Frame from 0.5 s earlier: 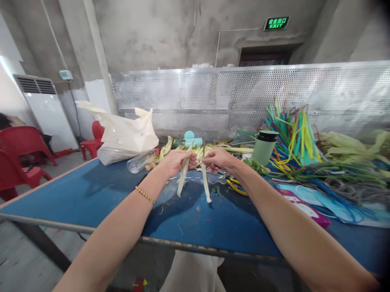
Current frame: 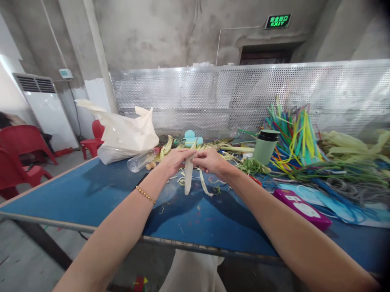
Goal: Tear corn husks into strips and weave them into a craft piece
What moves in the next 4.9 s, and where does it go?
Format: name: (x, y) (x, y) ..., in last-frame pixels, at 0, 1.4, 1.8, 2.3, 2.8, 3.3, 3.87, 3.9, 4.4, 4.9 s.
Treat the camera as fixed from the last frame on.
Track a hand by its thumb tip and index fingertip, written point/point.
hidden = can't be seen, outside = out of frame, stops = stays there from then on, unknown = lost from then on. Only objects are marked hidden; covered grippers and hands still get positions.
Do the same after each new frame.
small split corn husk piece: (189, 168) (195, 163) (195, 163) (198, 162) (197, 158) (192, 151) (230, 149) (227, 149) (195, 161) (196, 164)
left hand: (197, 153)/(197, 155) (197, 158)/(194, 160) (197, 159)/(194, 160) (198, 155)/(194, 157) (196, 152)/(191, 153) (190, 148)/(184, 147) (173, 145)/(169, 145) (176, 145)/(172, 145) (198, 154)/(196, 154) (203, 155)/(201, 157)
right hand: (191, 162)/(198, 166) (196, 158)/(200, 161) (198, 159)/(202, 160) (198, 155)/(199, 156) (199, 148)/(201, 150) (199, 149)/(201, 153) (220, 139)/(218, 140) (217, 140)/(216, 141) (196, 149)/(192, 150) (195, 149)/(193, 148)

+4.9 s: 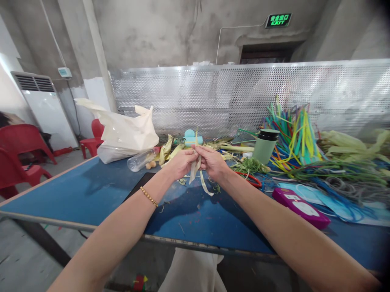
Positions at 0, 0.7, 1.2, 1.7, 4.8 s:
small split corn husk piece: (196, 163) (212, 149) (205, 187) stops
left hand: (203, 154)/(201, 156) (199, 171)/(201, 171) unknown
right hand: (195, 148)/(193, 147) (208, 141)/(212, 137) (202, 172)/(204, 174) (201, 161)/(205, 168) (219, 138)/(219, 141)

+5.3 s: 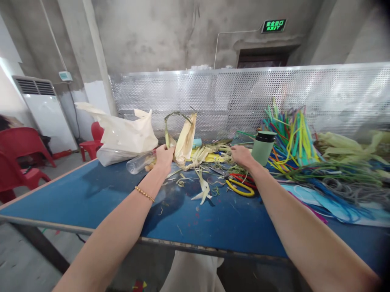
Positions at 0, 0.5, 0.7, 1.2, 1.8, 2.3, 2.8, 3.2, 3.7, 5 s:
corn husk bundle with green tips: hidden (187, 140) (188, 141) (189, 142) (189, 142) (189, 142) (197, 147) (198, 141) (198, 145) (195, 143)
right hand: (233, 153)/(228, 152) (235, 166)/(231, 167) (230, 157)/(226, 156) (239, 159)/(236, 157) (236, 148)/(236, 149) (231, 146)/(229, 148) (201, 150)/(206, 155) (203, 144)/(211, 153) (206, 147)/(205, 148) (193, 164)/(194, 168)

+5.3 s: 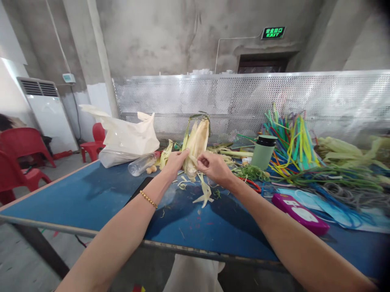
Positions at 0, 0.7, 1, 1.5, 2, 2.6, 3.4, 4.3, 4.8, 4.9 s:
corn husk bundle with green tips: (196, 146) (194, 143) (184, 146) hidden hidden (168, 156) stops
broad pale corn husk leaf: hidden hidden (210, 140) (224, 139) (211, 149) (216, 145) (208, 150) (198, 144) stops
left hand: (192, 150)/(190, 159) (197, 157)/(194, 154) (185, 155)/(184, 153) unknown
right hand: (199, 163)/(200, 165) (194, 163)/(198, 158) (220, 146)/(219, 148) (234, 140)/(234, 141) (217, 149)/(218, 152) (222, 146)/(222, 149) (213, 151)/(212, 153) (199, 163)/(206, 168) (202, 159)/(208, 166) (202, 158)/(207, 164)

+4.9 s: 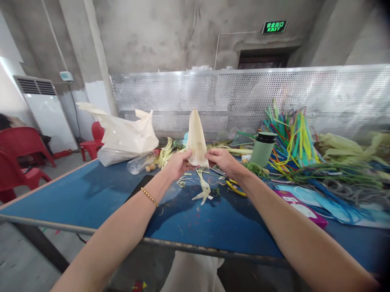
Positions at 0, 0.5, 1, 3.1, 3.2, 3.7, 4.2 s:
broad pale corn husk leaf: (196, 141) (191, 143) (191, 145) (228, 135) (222, 137) (198, 137) (195, 141)
long pale corn husk section: hidden hidden hidden (171, 138) (169, 143) (163, 154) (163, 154)
left hand: (194, 150)/(197, 155) (193, 151)/(193, 154) (194, 152)/(193, 154) (168, 147)/(168, 151) (164, 150)/(165, 152) (198, 147)/(195, 154) unknown
right hand: (201, 156)/(207, 162) (201, 163)/(200, 163) (201, 162)/(200, 161) (227, 149)/(231, 150) (223, 148)/(225, 149) (202, 152)/(206, 154) (199, 154)/(200, 159)

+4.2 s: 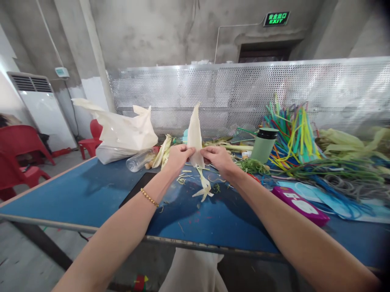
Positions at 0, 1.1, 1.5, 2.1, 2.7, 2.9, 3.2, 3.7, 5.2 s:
broad pale corn husk leaf: (195, 137) (186, 137) (192, 139) (199, 140) (201, 139) (200, 139) (200, 140) (204, 146) (198, 148)
thin corn husk sliver: hidden (203, 170) (211, 191) stops
right hand: (199, 150)/(200, 156) (199, 164)/(206, 169) (201, 153)/(206, 161) (203, 153)/(206, 155) (205, 151)/(209, 154) (204, 150)/(209, 154) (203, 151)/(208, 154) (199, 158)/(197, 159) (203, 154)/(206, 158)

